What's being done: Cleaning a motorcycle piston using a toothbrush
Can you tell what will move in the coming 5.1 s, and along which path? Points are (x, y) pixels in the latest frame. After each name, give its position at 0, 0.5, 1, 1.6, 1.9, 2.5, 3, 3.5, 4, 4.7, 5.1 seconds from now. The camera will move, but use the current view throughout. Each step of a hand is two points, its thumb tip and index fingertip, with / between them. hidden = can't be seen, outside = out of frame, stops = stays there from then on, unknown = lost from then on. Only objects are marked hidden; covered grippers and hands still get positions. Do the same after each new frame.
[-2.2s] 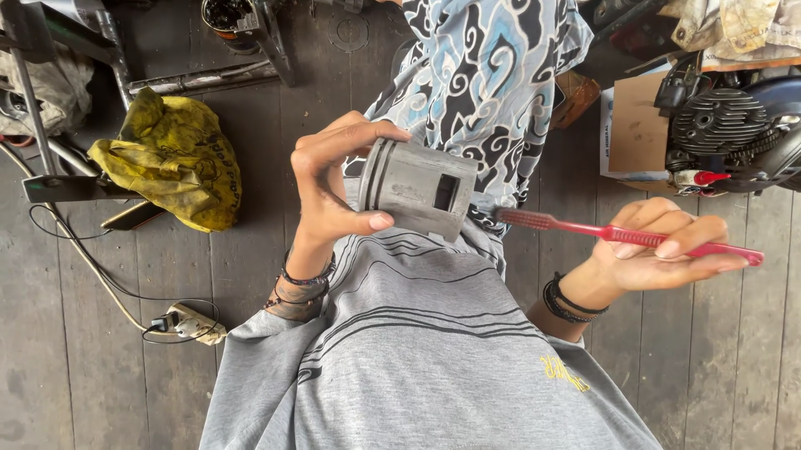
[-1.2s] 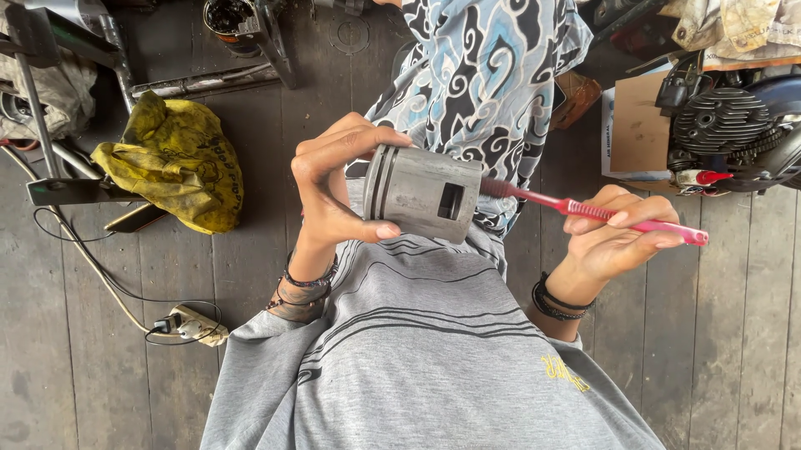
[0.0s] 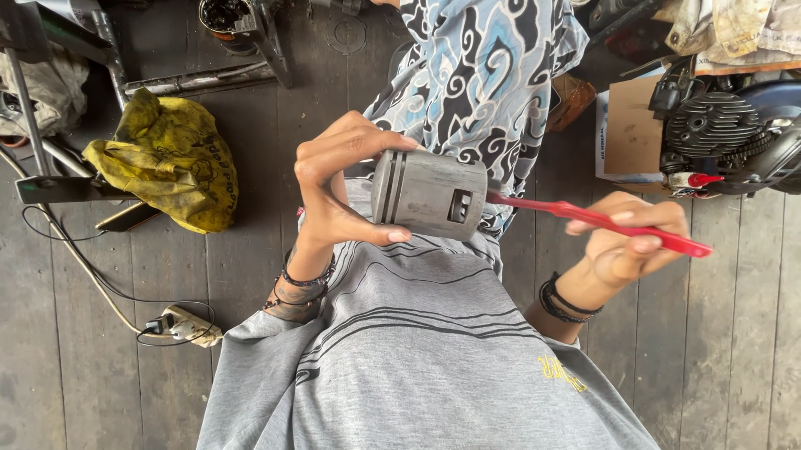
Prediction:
silver metal piston: (429, 194) (452, 209) (447, 204) (448, 199) (434, 190) (425, 183) (428, 185) (431, 181) (421, 183) (432, 186) (427, 176)
red toothbrush: (582, 215) (586, 221) (588, 228) (578, 222) (591, 219) (622, 203) (570, 227) (565, 221) (559, 225) (558, 203) (566, 213)
left hand: (420, 230)/(411, 148) (438, 249)/(441, 168) (433, 258)/(432, 189) (438, 251)/(431, 171) (428, 235)/(415, 153) (416, 225)/(404, 140) (419, 221)/(408, 138) (431, 231)/(415, 146) (405, 222)/(404, 128) (403, 224)/(422, 127) (395, 214)/(414, 116)
right hand: (650, 245)/(628, 219) (647, 247)/(620, 222) (675, 249)/(630, 229) (637, 230)/(613, 227) (658, 233)/(634, 227) (696, 235)/(673, 216) (631, 268)/(610, 233) (622, 235)/(595, 226) (636, 262)/(610, 227) (629, 226)/(593, 204) (650, 228)/(616, 212)

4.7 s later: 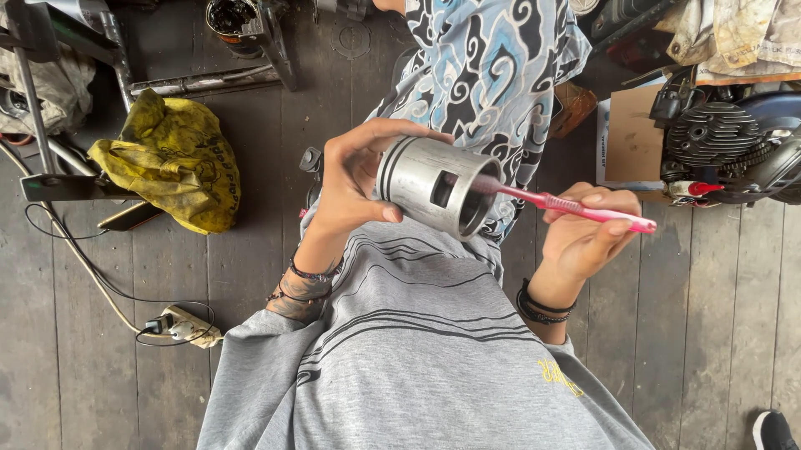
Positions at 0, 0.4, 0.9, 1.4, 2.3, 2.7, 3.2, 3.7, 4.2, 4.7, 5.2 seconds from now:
silver metal piston: (437, 185) (431, 175) (437, 177) (460, 192) (445, 164) (459, 181) (429, 170) (448, 175) (446, 154) (424, 160) (416, 162)
red toothbrush: (559, 205) (567, 215) (574, 215) (566, 206) (559, 211) (558, 205) (581, 200) (599, 220) (542, 215) (541, 233) (510, 212)
left hand: (407, 222)/(427, 127) (400, 211)/(420, 116) (411, 218)/(420, 125) (452, 236)/(445, 159) (442, 202)/(424, 148) (453, 220)/(440, 163) (425, 214)/(399, 136) (411, 214)/(431, 125) (431, 208)/(412, 122) (408, 211)/(395, 114) (364, 124)/(422, 129)
right hand: (629, 228)/(594, 207) (649, 231)/(617, 215) (639, 255)/(614, 220) (633, 216)/(578, 205) (636, 214)/(583, 220) (627, 208)/(571, 211) (663, 215)/(608, 211) (653, 269)/(639, 244) (565, 269)/(560, 248) (595, 294)/(566, 257) (547, 259)/(536, 241)

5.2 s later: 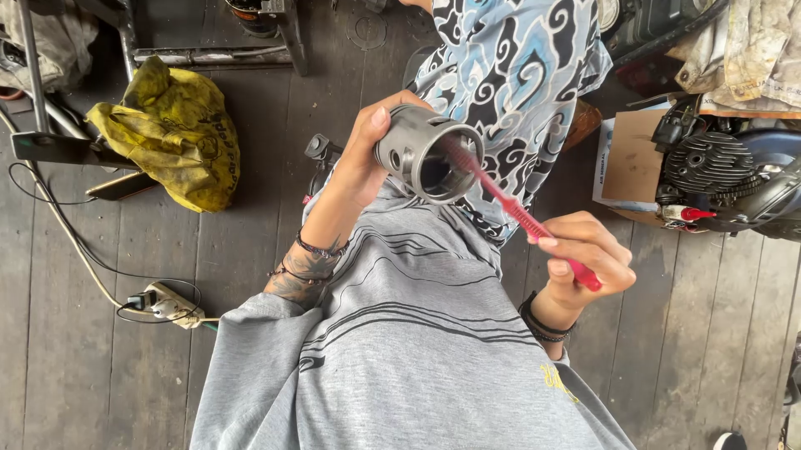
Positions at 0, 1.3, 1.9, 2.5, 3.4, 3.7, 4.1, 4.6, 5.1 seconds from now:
silver metal piston: (429, 154) (425, 158) (422, 161) (434, 177) (420, 135) (431, 152) (436, 169) (436, 156) (434, 139)
red toothbrush: (517, 212) (530, 233) (550, 248) (526, 243) (544, 232) (499, 207) (498, 217) (495, 217) (514, 206)
left hand: (383, 110)/(437, 122) (385, 132)/(423, 107) (390, 155)/(415, 114) (411, 175)/(423, 124) (378, 147)/(436, 122) (429, 193)/(442, 121) (422, 186)/(447, 131) (425, 169)/(435, 110) (440, 177)/(419, 86)
right hand: (551, 261)/(539, 243) (573, 279)/(556, 263) (599, 281)/(585, 272) (580, 293)/(550, 262) (572, 240)/(579, 229) (522, 219)/(518, 211) (524, 221)/(509, 215) (519, 221)/(510, 220) (530, 213)/(531, 214)

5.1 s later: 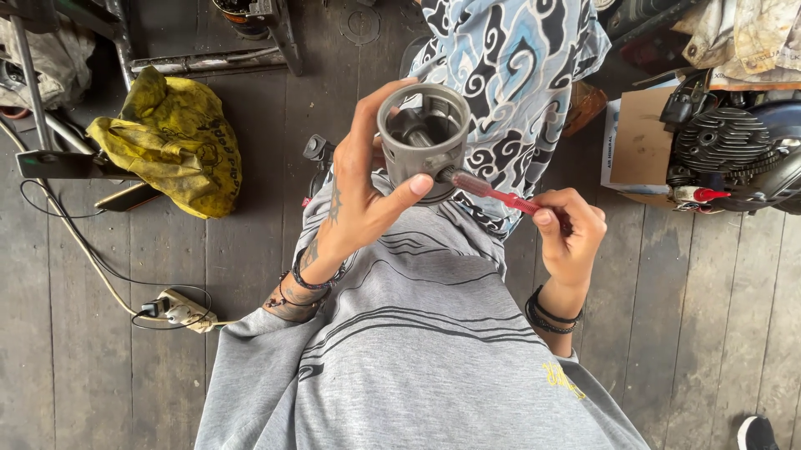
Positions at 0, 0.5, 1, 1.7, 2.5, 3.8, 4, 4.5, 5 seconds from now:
silver metal piston: (424, 140) (437, 163) (445, 181) (442, 191) (429, 189) (408, 117) (411, 131) (408, 153) (413, 164)
red toothbrush: (516, 201) (527, 203) (543, 203) (518, 227) (520, 209) (492, 188) (485, 194) (475, 217) (485, 211)
left hand: (432, 178)/(406, 86) (439, 195)/(431, 105) (453, 208)/(457, 124) (429, 205)/(462, 151) (425, 177)/(452, 118) (392, 145)/(386, 62) (384, 158)/(412, 68) (401, 197)/(419, 105) (406, 213)/(428, 119)
right hand: (533, 208)/(535, 208) (544, 212)/(537, 206) (572, 206)/(568, 203) (543, 221)/(542, 213) (546, 214)/(531, 211) (490, 216)/(483, 205) (483, 216)/(478, 210) (478, 223)/(480, 217) (481, 223)/(485, 219)

